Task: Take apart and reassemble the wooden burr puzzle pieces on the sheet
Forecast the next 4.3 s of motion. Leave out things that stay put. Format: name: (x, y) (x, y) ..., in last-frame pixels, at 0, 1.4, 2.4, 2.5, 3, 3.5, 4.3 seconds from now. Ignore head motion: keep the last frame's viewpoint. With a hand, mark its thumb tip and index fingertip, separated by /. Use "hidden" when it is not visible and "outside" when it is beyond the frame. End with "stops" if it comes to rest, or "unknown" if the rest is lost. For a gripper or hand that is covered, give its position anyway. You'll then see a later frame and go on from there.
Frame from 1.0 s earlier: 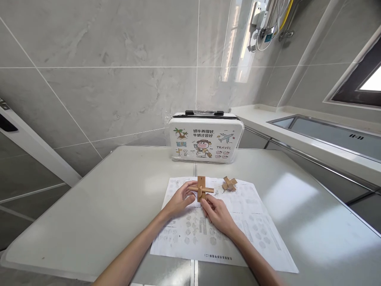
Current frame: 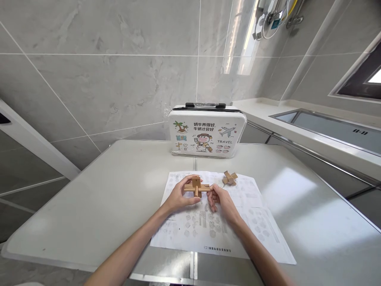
flat wooden cross puzzle (notched slat): (198, 188) (207, 181) (202, 186) (202, 187) (204, 189) (205, 189) (206, 185)
slotted wooden slat: hidden (204, 179) (198, 186) (198, 186) (194, 187) stops
left hand: (202, 200)/(200, 178) (190, 177)/(191, 177) (191, 181)/(191, 175) (201, 198)/(196, 174) (201, 203)/(199, 177) (199, 202)/(199, 178) (199, 205)/(197, 177)
right hand: (213, 183)/(208, 197) (217, 180)/(221, 194) (211, 184)/(216, 196) (211, 184)/(215, 197) (212, 184)/(219, 197) (214, 184)/(221, 197) (213, 183)/(215, 193)

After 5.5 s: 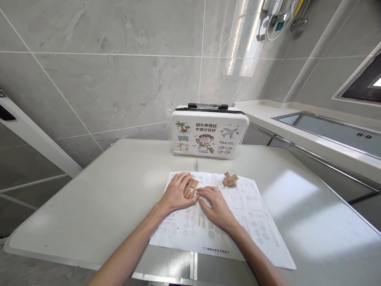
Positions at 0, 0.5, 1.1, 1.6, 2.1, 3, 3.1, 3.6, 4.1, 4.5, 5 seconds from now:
flat wooden cross puzzle (notched slat): (193, 188) (189, 180) (184, 180) stops
slotted wooden slat: (188, 188) (184, 178) (176, 178) stops
small chunky wooden burr puzzle: (230, 180) (230, 180) (230, 180) (230, 180) (230, 180) (230, 180) (230, 180) (230, 179) (212, 182) (202, 200) (198, 191)
left hand: (196, 196)/(196, 178) (188, 183)/(188, 171) (199, 199)/(205, 194) (199, 198)/(205, 194) (199, 198)/(204, 196) (198, 198)/(202, 197) (198, 199)/(202, 197) (198, 198)/(202, 198) (201, 189)/(200, 182) (199, 212)/(210, 195) (204, 202)/(201, 187)
right hand: (201, 200)/(196, 196) (209, 193)/(204, 195) (210, 187)/(209, 190) (210, 189)/(210, 191) (215, 192)/(214, 200) (223, 178)/(222, 182) (227, 176)/(224, 182) (230, 177)/(229, 181) (214, 186)/(216, 198) (206, 204)/(207, 215) (200, 196)/(200, 200)

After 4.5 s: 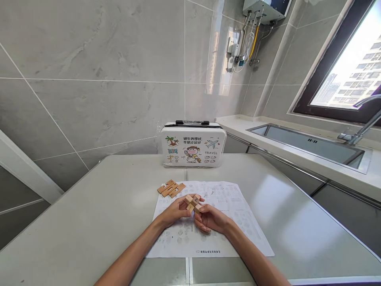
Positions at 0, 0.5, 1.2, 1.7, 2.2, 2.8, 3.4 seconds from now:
small chunky wooden burr puzzle: (193, 204) (190, 197) (189, 195) (187, 194) (191, 197) (189, 199) (189, 202)
short notched wooden piece: hidden hidden hidden hidden hidden (199, 188) (194, 201)
left hand: (192, 216)/(201, 200) (196, 207)/(193, 195) (194, 199)/(191, 191) (192, 197)/(189, 188) (198, 205)/(192, 192) (196, 204)/(185, 194) (198, 212)/(191, 194)
right hand: (198, 209)/(200, 220) (192, 203)/(192, 208) (191, 203)/(190, 197) (195, 199)/(195, 197) (196, 204)/(194, 197) (202, 193)/(202, 195) (197, 199)/(200, 202)

